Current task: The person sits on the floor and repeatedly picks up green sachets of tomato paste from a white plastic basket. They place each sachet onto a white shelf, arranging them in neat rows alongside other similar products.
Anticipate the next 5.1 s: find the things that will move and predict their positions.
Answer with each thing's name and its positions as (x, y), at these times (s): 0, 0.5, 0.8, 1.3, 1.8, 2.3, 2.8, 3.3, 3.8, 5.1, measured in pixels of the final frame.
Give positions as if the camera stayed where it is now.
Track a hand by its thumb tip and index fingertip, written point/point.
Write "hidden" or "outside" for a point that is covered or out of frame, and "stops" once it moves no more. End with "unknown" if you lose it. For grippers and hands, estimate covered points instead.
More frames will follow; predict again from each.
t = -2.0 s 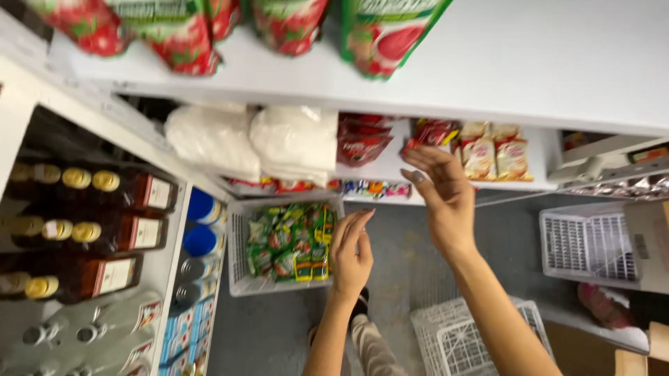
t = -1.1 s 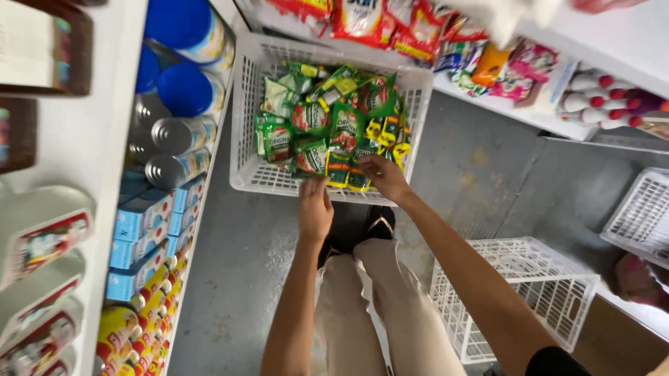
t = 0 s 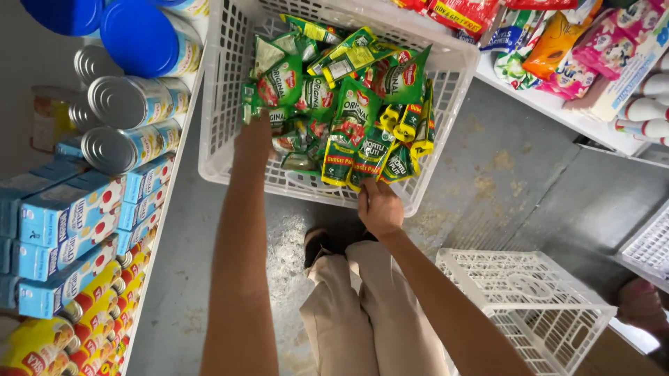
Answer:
green Del Monte Original sauce pouch: (279, 84) (279, 66) stops
green Del Monte Original sauce pouch: hidden hidden hidden hidden (304, 132) (330, 159) (274, 133) (279, 155) hidden hidden
green Del Monte Original sauce pouch: (355, 112) (355, 112) (355, 112) (355, 112) (355, 112) (355, 112) (355, 112) (352, 145) (275, 153) (259, 224)
green and yellow Datu Puti twin pack: (353, 160) (353, 159) (353, 160) (353, 157) (357, 154) (353, 159) (350, 164) (352, 176) (347, 167) (341, 230)
left hand: (272, 155)/(262, 108) (257, 128)/(260, 127) (259, 122)/(256, 113) (316, 135)/(304, 122) (321, 135)/(312, 133) (311, 191)/(316, 186) (308, 158)/(302, 145) (341, 160)/(324, 120) (288, 144)/(272, 107) (329, 157)/(323, 134)
right hand: (363, 189)/(363, 184) (359, 191)/(361, 184) (361, 190)/(362, 183) (359, 191)/(358, 182) (358, 186)/(358, 180) (355, 183)/(348, 168) (370, 190)/(372, 183) (360, 195)/(367, 190) (359, 176)/(375, 175) (346, 199)/(343, 177)

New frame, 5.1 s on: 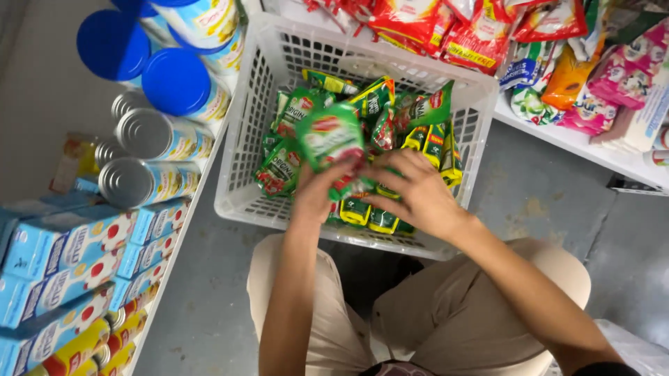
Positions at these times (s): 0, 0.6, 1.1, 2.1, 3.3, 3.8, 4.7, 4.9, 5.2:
green Del Monte tomato paste pouch: (332, 144) (315, 127) (332, 165) hidden hidden hidden hidden hidden hidden
left hand: (348, 160)/(340, 138) (335, 147)/(324, 132) (306, 147)/(303, 134) unknown
right hand: (371, 197)/(366, 169) (382, 162)/(383, 139) (354, 213)/(349, 162) unknown

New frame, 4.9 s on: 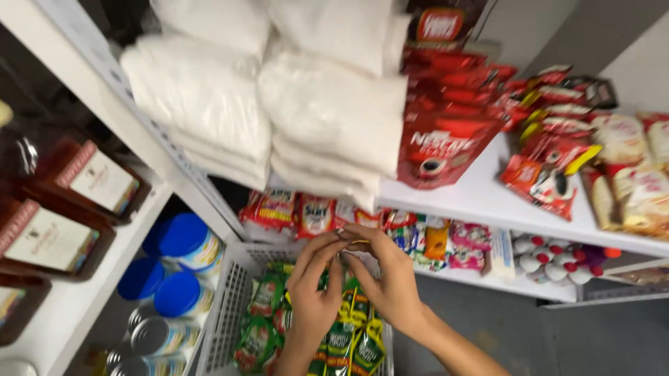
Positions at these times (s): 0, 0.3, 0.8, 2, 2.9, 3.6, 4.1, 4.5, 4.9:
green Del Monte tomato paste pouch: hidden hidden hidden hidden (316, 273) (313, 284) (327, 242) (322, 249) (335, 253)
green and yellow Datu Puti twin pack: (338, 345) (338, 345) (338, 345) (335, 323) stops
left hand: (336, 256)/(342, 239) (309, 272)/(312, 260) (328, 308)/(322, 293) (317, 321)/(303, 305) (326, 283)/(327, 276) (297, 270)/(293, 267) (331, 276)/(320, 257) (320, 275)/(323, 276) (324, 278)/(325, 276)
right hand: (351, 256)/(352, 225) (320, 268)/(312, 252) (345, 278)/(335, 273) (340, 294)/(332, 287) (308, 263)/(302, 239) (329, 298)/(330, 290) (327, 259)/(326, 255) (342, 236)/(330, 241) (336, 244)/(332, 239)

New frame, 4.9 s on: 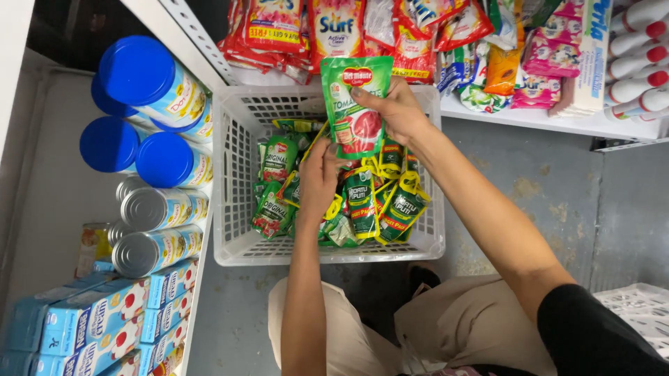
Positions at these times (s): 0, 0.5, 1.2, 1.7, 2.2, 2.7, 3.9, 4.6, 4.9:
green Del Monte tomato paste pouch: (355, 107) (362, 132) (476, 123) hidden hidden hidden hidden hidden hidden
left hand: (333, 149)/(335, 146) (339, 139)/(338, 137) (410, 136)/(406, 110) unknown
right hand: (354, 93)/(348, 86) (361, 122)/(353, 115) (482, 137)/(474, 140) unknown

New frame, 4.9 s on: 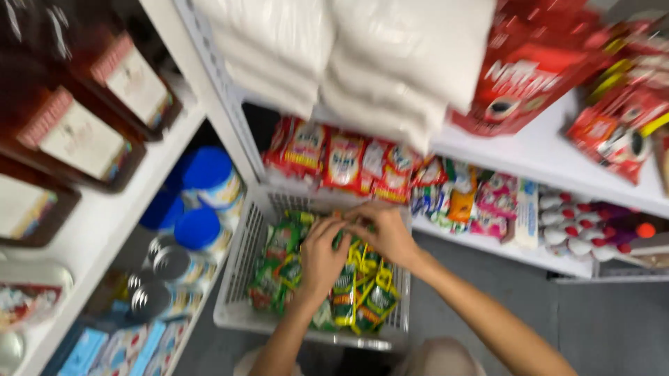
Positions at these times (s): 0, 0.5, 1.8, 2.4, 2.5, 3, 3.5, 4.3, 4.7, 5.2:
green Del Monte tomato paste pouch: hidden hidden hidden hidden hidden hidden hidden (361, 244) (368, 249) (465, 186)
green Del Monte Original sauce pouch: hidden (374, 223) (343, 234) (338, 224) (338, 224) (338, 224) (338, 224) (338, 224) (338, 224) hidden
green and yellow Datu Puti twin pack: (343, 292) (352, 280) (351, 282) (342, 286) (342, 290) hidden hidden hidden hidden hidden
left hand: (346, 235)/(341, 222) (344, 248)/(344, 245) (336, 252)/(336, 250) (368, 279)/(343, 259) (347, 268)/(340, 254) (335, 253)/(334, 243) (356, 289)/(354, 279) (338, 257)/(332, 249) (359, 239)/(358, 231) (416, 210)/(398, 193)
right hand: (351, 228)/(349, 215) (379, 245)/(375, 237) (381, 245)/(374, 239) (379, 248)/(376, 242) (380, 248)/(377, 243) (383, 248)/(378, 243) (381, 245)/(377, 240) (374, 241)/(374, 239) (383, 257)/(380, 249) (500, 191)/(495, 172)

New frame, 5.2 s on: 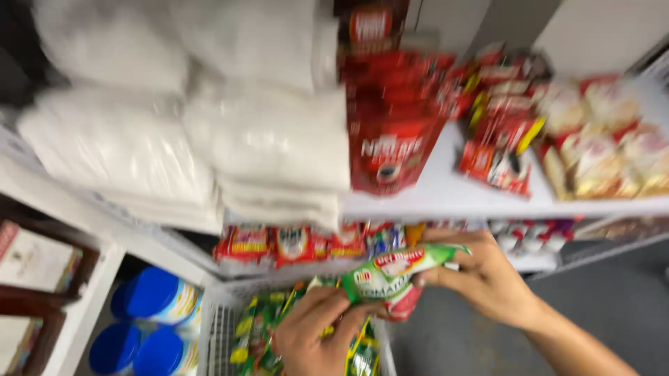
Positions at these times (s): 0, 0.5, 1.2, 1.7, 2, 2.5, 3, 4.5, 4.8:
green Del Monte tomato paste pouch: (397, 278) outside outside outside outside outside outside hidden hidden
left hand: (366, 304)/(349, 294) outside outside outside outside outside outside (344, 340)/(339, 322) (337, 323)/(329, 310)
right hand: (422, 278)/(417, 262) outside outside outside outside outside outside (354, 288)/(346, 282) (342, 288)/(336, 257)

